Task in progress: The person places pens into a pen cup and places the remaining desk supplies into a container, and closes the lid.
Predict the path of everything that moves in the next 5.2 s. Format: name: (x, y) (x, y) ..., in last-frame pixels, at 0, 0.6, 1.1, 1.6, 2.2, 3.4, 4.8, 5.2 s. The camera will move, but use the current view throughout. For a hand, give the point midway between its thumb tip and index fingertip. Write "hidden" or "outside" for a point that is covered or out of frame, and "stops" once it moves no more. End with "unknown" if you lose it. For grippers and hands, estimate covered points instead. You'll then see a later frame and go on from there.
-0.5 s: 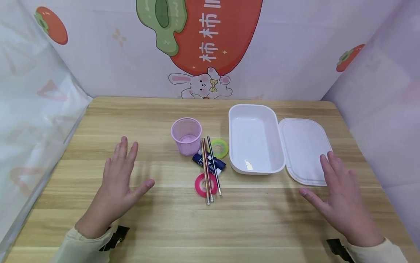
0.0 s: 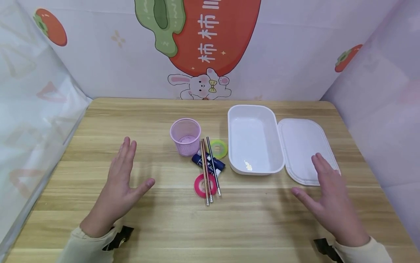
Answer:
left hand: (143, 161) (148, 158) (152, 156) (155, 153) (162, 147) (174, 132) (179, 132) (179, 132)
right hand: (304, 174) (290, 175) (270, 182) (254, 186) (239, 189) (221, 187) (217, 188) (217, 188)

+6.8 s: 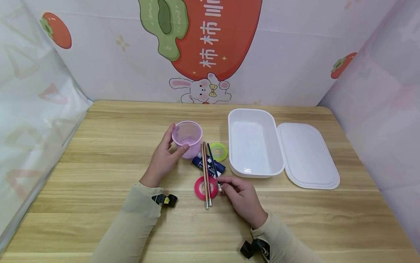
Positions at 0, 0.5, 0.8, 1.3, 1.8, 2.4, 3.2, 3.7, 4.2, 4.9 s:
dark blue pencil: (214, 167) (217, 164) (220, 164) (222, 164) (223, 162) (230, 153) (233, 140) (223, 139) (215, 137) (206, 135)
right hand: (219, 184) (222, 179) (226, 175) (230, 173) (232, 168) (243, 153) (251, 140) (240, 139) (229, 138) (217, 131)

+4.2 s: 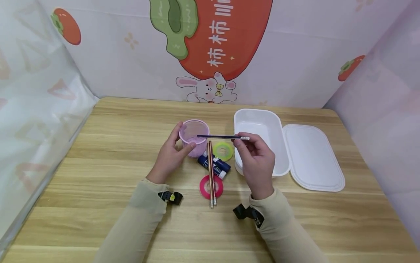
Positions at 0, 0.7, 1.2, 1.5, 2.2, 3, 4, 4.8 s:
dark blue pencil: (222, 137) (213, 134) (205, 136) stops
right hand: (237, 137) (225, 130) (224, 133) (224, 143) (215, 167) (215, 181) (211, 188) (213, 187)

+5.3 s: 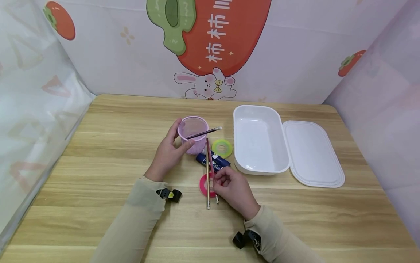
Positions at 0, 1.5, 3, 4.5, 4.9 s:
red pencil: (212, 170) (215, 166) (229, 161) (227, 134) (227, 130)
right hand: (215, 184) (215, 181) (217, 174) (213, 147) (210, 137)

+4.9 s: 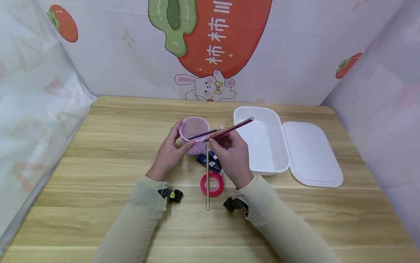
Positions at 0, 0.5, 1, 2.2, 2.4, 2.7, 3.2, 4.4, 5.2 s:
red pencil: (228, 131) (220, 127) (218, 125) (205, 135) stops
right hand: (211, 137) (207, 132) (205, 132) (203, 136) (205, 137) (210, 140) (209, 153) (204, 174) (201, 177)

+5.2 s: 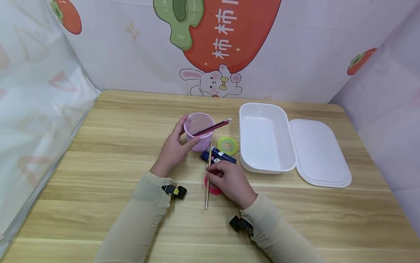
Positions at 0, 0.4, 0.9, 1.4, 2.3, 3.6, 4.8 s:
yellow pencil: (209, 175) (209, 175) (210, 174) (212, 172) (220, 161) (229, 148) (230, 128)
right hand: (206, 175) (204, 174) (207, 172) (211, 171) (221, 162) (229, 149) (229, 127)

